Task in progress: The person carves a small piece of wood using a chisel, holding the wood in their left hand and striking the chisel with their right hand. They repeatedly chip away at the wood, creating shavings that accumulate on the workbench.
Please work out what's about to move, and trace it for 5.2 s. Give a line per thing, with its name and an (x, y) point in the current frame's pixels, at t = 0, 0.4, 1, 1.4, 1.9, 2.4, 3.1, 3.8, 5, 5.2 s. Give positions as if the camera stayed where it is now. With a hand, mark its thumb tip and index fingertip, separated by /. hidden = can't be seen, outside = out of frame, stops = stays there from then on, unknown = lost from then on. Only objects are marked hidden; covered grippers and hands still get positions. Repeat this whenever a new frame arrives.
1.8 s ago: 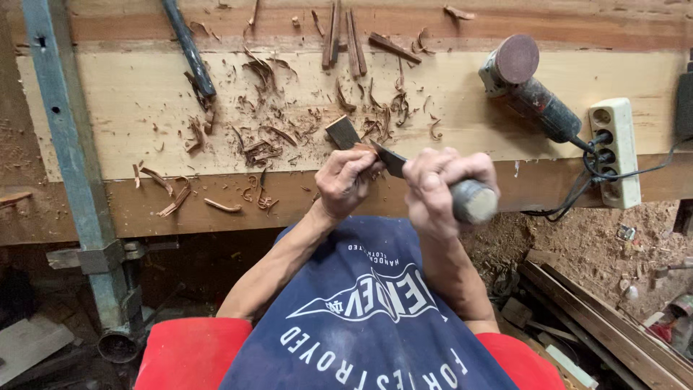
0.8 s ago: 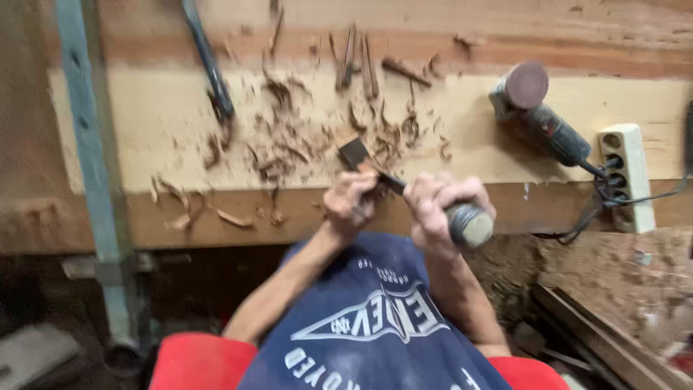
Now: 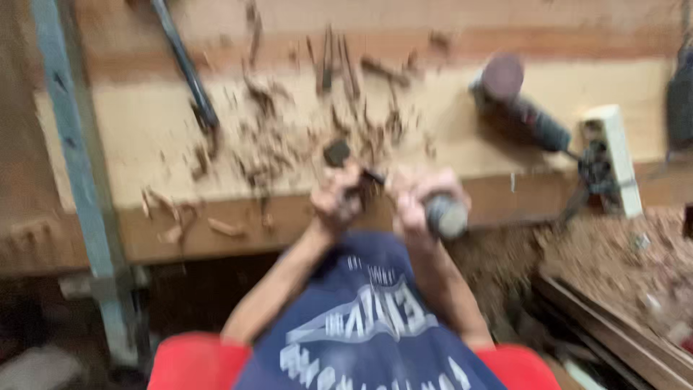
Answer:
chisel with grey handle: (414, 197) (407, 203) (400, 191) (405, 192) (417, 203) (417, 172) (403, 172) (371, 176) (378, 184) (386, 195)
small reddish wooden peg: (353, 173) (356, 176) (351, 167) (354, 170) (357, 175) (357, 154) (341, 178) (351, 186) (346, 178) (349, 183)
left hand: (358, 174)/(358, 171) (362, 176)/(356, 176) (360, 167)/(355, 166) (363, 168)/(357, 171) (369, 178)/(360, 178) (362, 158)/(352, 154) (350, 192)/(337, 188) (360, 201)/(350, 196) stops
right hand: (406, 194)/(420, 192) (395, 211)/(411, 210) (397, 191)/(414, 189) (392, 186)/(406, 186) (402, 196)/(418, 195) (411, 169)/(428, 163) (441, 168)/(422, 163) (407, 173)/(386, 176) (421, 196)/(395, 193) (407, 209)/(382, 206)

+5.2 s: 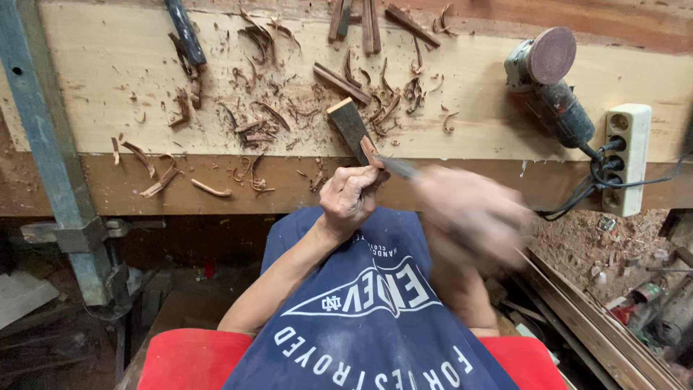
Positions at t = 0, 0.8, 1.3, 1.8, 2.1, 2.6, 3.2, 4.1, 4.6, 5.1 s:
chisel with grey handle: (439, 197) (409, 180) (451, 204) (415, 179) (398, 174) (404, 166) (401, 152) (401, 187) (398, 173) (399, 191)
left hand: (380, 174)/(374, 176) (377, 174)/(372, 175) (383, 175)/(371, 176) (379, 172)/(368, 175) (377, 175)/(368, 182) (381, 178)/(369, 182) (381, 180)/(369, 184) (365, 187)/(374, 181) (350, 187)/(362, 177) (361, 184)/(368, 176)
right hand: (466, 223)/(428, 207) (452, 196)/(418, 182) (444, 209)/(414, 196) (459, 198)/(432, 184) (427, 186)/(405, 177) (434, 171)/(412, 169) (435, 154)/(415, 151) (432, 210)/(403, 201) (427, 210)/(400, 197) (424, 209)/(399, 200)

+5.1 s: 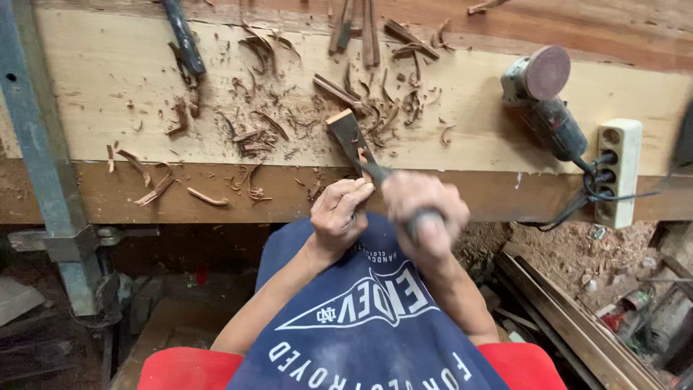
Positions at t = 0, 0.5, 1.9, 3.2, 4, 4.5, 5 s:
chisel with grey handle: (401, 200) (440, 187) (427, 219) (401, 189) (411, 172) (397, 192) (394, 185)
left hand: (360, 192)/(368, 184) (377, 190)/(376, 185) (374, 189)/(373, 186) (365, 196)/(376, 188) (376, 196)/(371, 189) (373, 195)/(372, 190) (368, 196)/(373, 190)
right hand: (426, 220)/(401, 209) (496, 207)/(463, 190) (464, 250)/(430, 238) (426, 211)/(402, 201) (449, 182)/(422, 171) (395, 208)/(396, 211) (414, 212)/(396, 206)

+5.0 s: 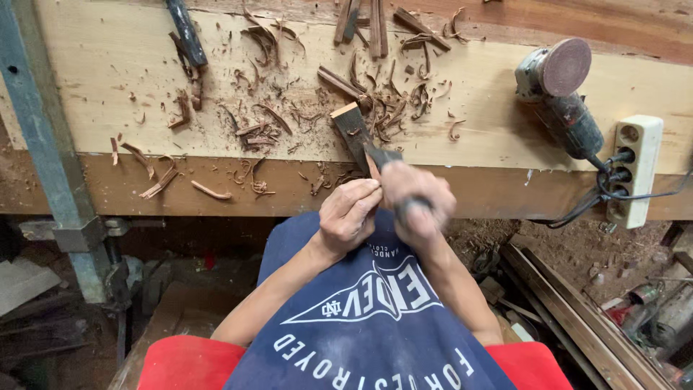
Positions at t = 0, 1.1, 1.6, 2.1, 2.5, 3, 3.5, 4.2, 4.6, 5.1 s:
chisel with grey handle: (398, 186) (450, 237) (418, 212) (402, 182) (411, 194) (407, 198) (406, 192) (401, 187) stops
small reddish wooden peg: (374, 168) (373, 164) (369, 162) (371, 177) (343, 108) (390, 10) stops
split brown wooden stick: (344, 87) (344, 87) (344, 87) (344, 87) (344, 87) (349, 86) (305, 143) (337, 144) (343, 136) (332, 143)
left hand: (373, 195)/(378, 189) (380, 190)/(377, 186) (378, 197)/(378, 193) (378, 200)/(380, 198) (354, 147)/(347, 148) (331, 93)/(326, 76) (313, 160)/(263, 106) (322, 145)/(302, 129) (335, 152)/(324, 146) (335, 145)/(306, 110)
right hand: (418, 216)/(400, 208) (477, 287)/(440, 261) (455, 248)/(415, 235) (423, 198)/(396, 187) (421, 227)/(395, 209) (410, 230)/(389, 208) (417, 220)/(391, 195) (415, 208)/(389, 189) stops

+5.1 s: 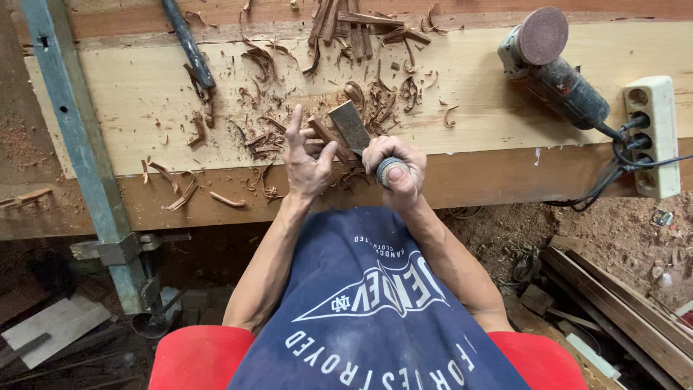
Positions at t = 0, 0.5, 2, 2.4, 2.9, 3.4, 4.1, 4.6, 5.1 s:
chisel with grey handle: (381, 160) (437, 154) (442, 185) (393, 151) (390, 153) (375, 150) (385, 188) (371, 167) (362, 154)
split brown wooden stick: (327, 139) (354, 144) (348, 148) (346, 144) (348, 149) (345, 149) (351, 150) (351, 155) (351, 159)
left hand: (332, 141)/(301, 112) (360, 158)/(348, 154) (366, 167)/(357, 166) (365, 171)/(358, 171) (364, 170)/(354, 171) (361, 167)/(351, 168) (362, 174)/(357, 175) (362, 174)/(355, 172) (356, 180)/(355, 173)
right hand: (393, 171)/(374, 166) (489, 160)/(458, 151) (465, 208)/(419, 185) (446, 144)/(411, 143) (424, 153)/(399, 151) (414, 153)/(393, 151) (405, 191)/(389, 184) (392, 171)/(377, 170) (381, 160)/(369, 157)

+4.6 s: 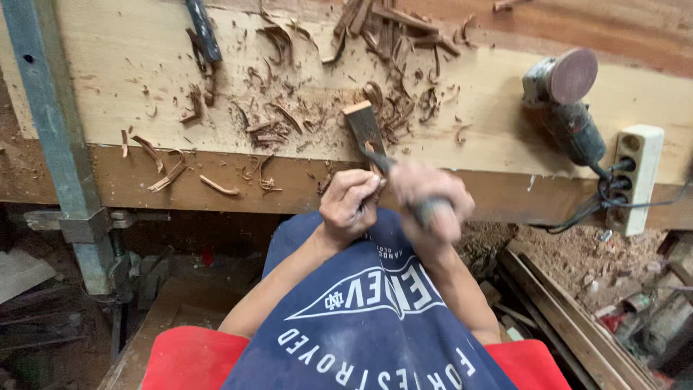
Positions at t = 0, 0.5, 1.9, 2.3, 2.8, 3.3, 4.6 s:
chisel with grey handle: (406, 186) (399, 171) (427, 200) (412, 193) (454, 201) (409, 192) (445, 187)
left hand: (381, 182)/(376, 180) (372, 186)/(376, 181) (364, 196)/(379, 180) (366, 191)/(380, 184) (385, 188)/(380, 183) (378, 189)/(378, 186) (386, 192)/(383, 186)
right hand: (433, 198)/(409, 188) (423, 185)/(403, 174) (457, 219)/(428, 206) (448, 217)/(414, 201) (533, 253)/(475, 218) (443, 219)/(409, 202) (487, 202)/(457, 190)

